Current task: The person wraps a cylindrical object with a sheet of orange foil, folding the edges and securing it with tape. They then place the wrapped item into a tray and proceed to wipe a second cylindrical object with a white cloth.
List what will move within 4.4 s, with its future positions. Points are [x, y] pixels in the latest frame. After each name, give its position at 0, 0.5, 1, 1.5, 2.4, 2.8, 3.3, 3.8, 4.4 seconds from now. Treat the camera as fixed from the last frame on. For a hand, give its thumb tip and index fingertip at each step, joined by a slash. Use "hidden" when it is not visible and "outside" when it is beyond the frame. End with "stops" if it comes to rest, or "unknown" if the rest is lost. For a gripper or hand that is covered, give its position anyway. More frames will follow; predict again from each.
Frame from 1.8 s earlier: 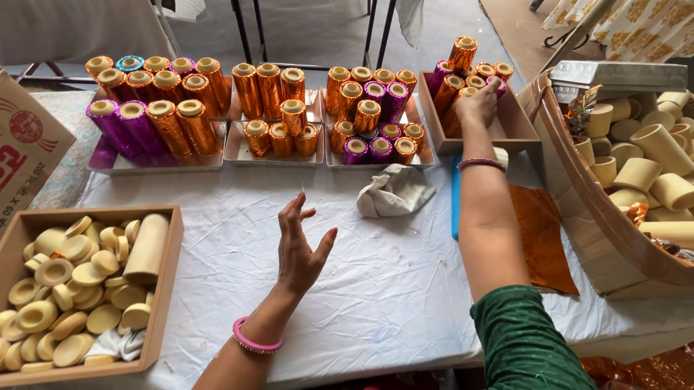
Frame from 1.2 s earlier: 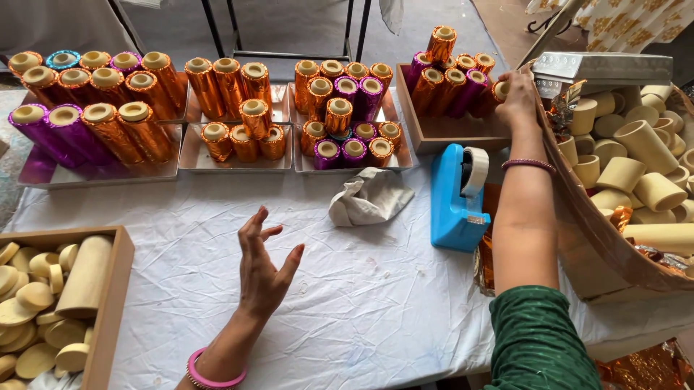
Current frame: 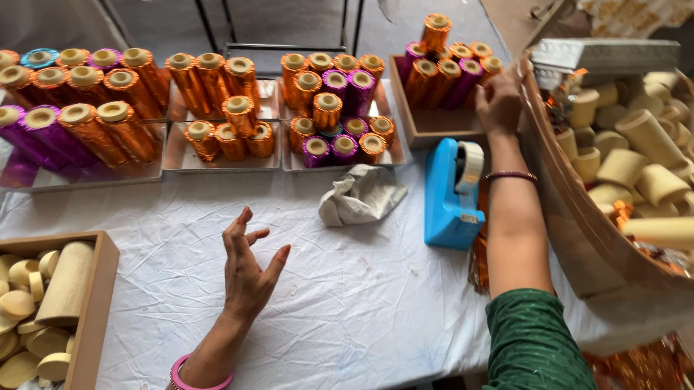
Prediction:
short cream hollow cylinder: hidden hidden [421, 174] [287, 207] [290, 231] [288, 225] [276, 212] [296, 230] [288, 215]
white wiping cloth: [361, 197] [361, 197] [361, 197] [342, 198] [289, 216] [304, 234] [291, 216] [319, 217] [336, 198]
left hand: [290, 250]/[248, 211] [277, 237]/[267, 222] [299, 236]/[305, 213] [267, 187]/[282, 198] [270, 204]/[282, 210] [269, 203]/[282, 207] [250, 195]/[264, 196] [292, 224]/[287, 214] [270, 203]/[267, 194]
right hand: [483, 86]/[491, 86] [596, 130]/[631, 123] [429, 184]/[433, 188] [325, 215]/[324, 206] [303, 226]/[290, 221] [304, 223]/[293, 211] [294, 235]/[288, 221] [315, 200]/[309, 216] [337, 189]/[339, 181]

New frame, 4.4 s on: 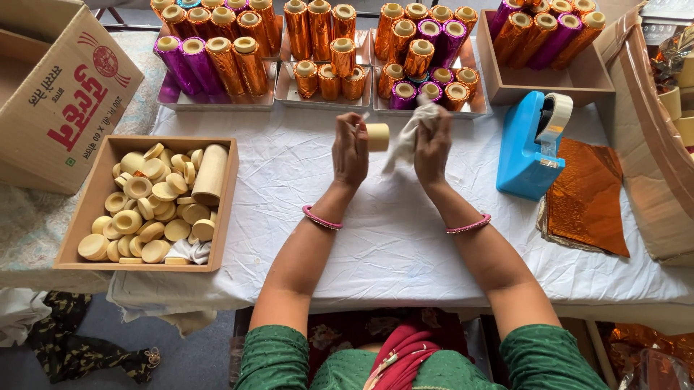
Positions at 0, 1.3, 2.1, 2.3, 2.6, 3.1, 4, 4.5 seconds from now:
short cream hollow cylinder: [375, 136] [367, 139] [373, 141] [379, 150] hidden hidden [372, 141] [376, 141]
white wiping cloth: [412, 132] [385, 135] [386, 124] [402, 127] [362, 136] [360, 129] [391, 146] [385, 165]
left hand: [363, 124]/[358, 118] [349, 120]/[340, 101] [360, 126]/[351, 100] [367, 129]/[361, 103] [358, 124]/[348, 100] [342, 114]/[340, 93] [357, 119]/[359, 98] [368, 112]/[360, 91]
right hand: [417, 120]/[418, 115] [386, 141]/[382, 120] [384, 142]/[387, 124] [399, 128]/[402, 124] [367, 160]/[366, 150] [360, 168]/[355, 152] [397, 137]/[399, 117] [387, 146]/[384, 130]

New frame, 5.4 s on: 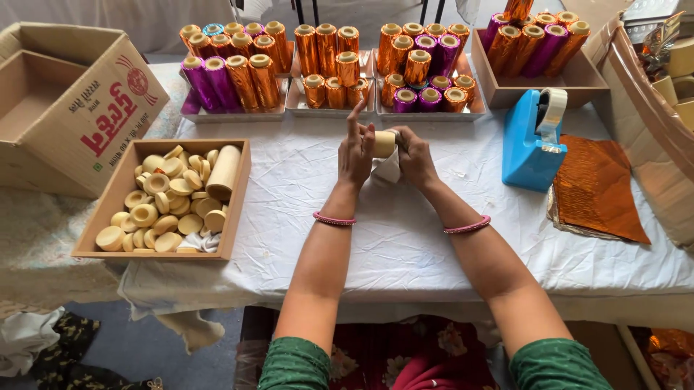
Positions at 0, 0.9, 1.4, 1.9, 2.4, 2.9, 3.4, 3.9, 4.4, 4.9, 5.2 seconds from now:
short cream hollow cylinder: [383, 144] [390, 150] [393, 139] [385, 143] [378, 140] [380, 139] [393, 141] [408, 150] [388, 138] [393, 136] [401, 139]
white wiping cloth: [388, 166] [406, 156] [397, 157] [399, 174] [407, 163] [414, 162] [414, 162] [423, 156] [422, 154] [425, 152] [428, 147]
left hand: [369, 127]/[359, 105] [393, 133]/[398, 128] [392, 137]/[392, 136] [396, 149]/[390, 125] [390, 148]/[378, 111] [387, 149]/[382, 126] [395, 156]/[401, 122] [408, 166]/[418, 166] [410, 161]/[406, 162] [410, 161]/[404, 163] [414, 163]/[414, 153]
right hand: [393, 142]/[387, 130] [410, 127]/[407, 131] [416, 117]/[398, 130] [400, 135]/[403, 116] [437, 124]/[434, 129] [446, 161]/[458, 157] [422, 124]/[417, 124] [443, 154]/[450, 148] [436, 154]/[449, 151] [439, 150]/[450, 146] [435, 159]/[451, 151]

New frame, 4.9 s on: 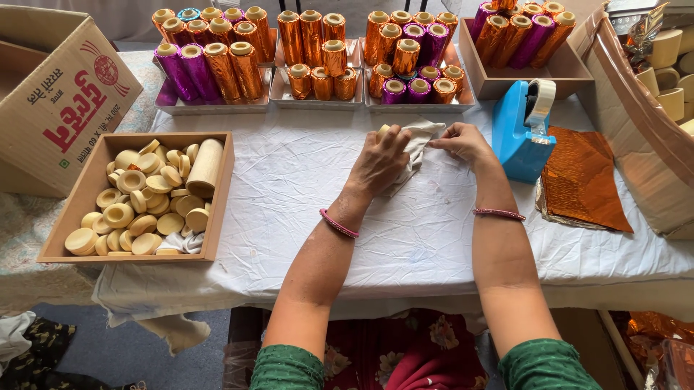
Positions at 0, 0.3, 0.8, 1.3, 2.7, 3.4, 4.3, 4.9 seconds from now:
short cream hollow cylinder: [384, 130] [393, 133] [352, 116] [364, 124] [358, 147] [368, 136] [367, 121] [361, 127]
white wiping cloth: [416, 146] [420, 140] [382, 142] [393, 120] [369, 126] [383, 146] [381, 110] [371, 122]
left hand: [402, 155]/[395, 157] [405, 157]/[405, 147] [372, 126]/[365, 125] [384, 132]/[353, 100] [351, 119]/[364, 129] [354, 114]/[360, 123] [376, 127]/[369, 113] [379, 142]/[364, 116]
right hand: [430, 144]/[441, 140] [426, 152]/[441, 145] [422, 154]/[436, 145] [402, 119]/[403, 101] [373, 142]/[368, 127] [378, 135]/[380, 120] [387, 123]/[386, 100] [371, 138]/[376, 122]

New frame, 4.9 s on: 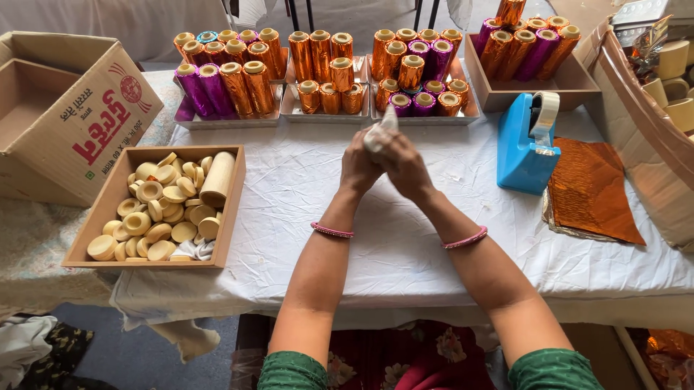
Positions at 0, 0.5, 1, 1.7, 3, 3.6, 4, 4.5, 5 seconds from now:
short cream hollow cylinder: [372, 137] [367, 142] [371, 144] [368, 141] hidden [375, 145] [371, 143] [365, 140] [370, 153]
white wiping cloth: [381, 132] [378, 143] [378, 138] [385, 137] [385, 144] [388, 157] [375, 150] [386, 138] [381, 158]
left hand: [389, 152]/[375, 127] [382, 143]/[369, 127] [379, 147]/[370, 132] [378, 142]/[368, 126] [385, 147]/[382, 134] [381, 147]/[373, 131] [386, 151]/[381, 134] [376, 141]/[359, 127] [356, 132]/[367, 142]
right hand: [381, 148]/[386, 132] [382, 156]/[381, 140] [376, 154]/[377, 138] [379, 156]/[374, 147] [388, 146]/[390, 135] [385, 154]/[386, 145] [375, 157]/[377, 145] [384, 161]/[375, 153] [381, 152]/[380, 138]

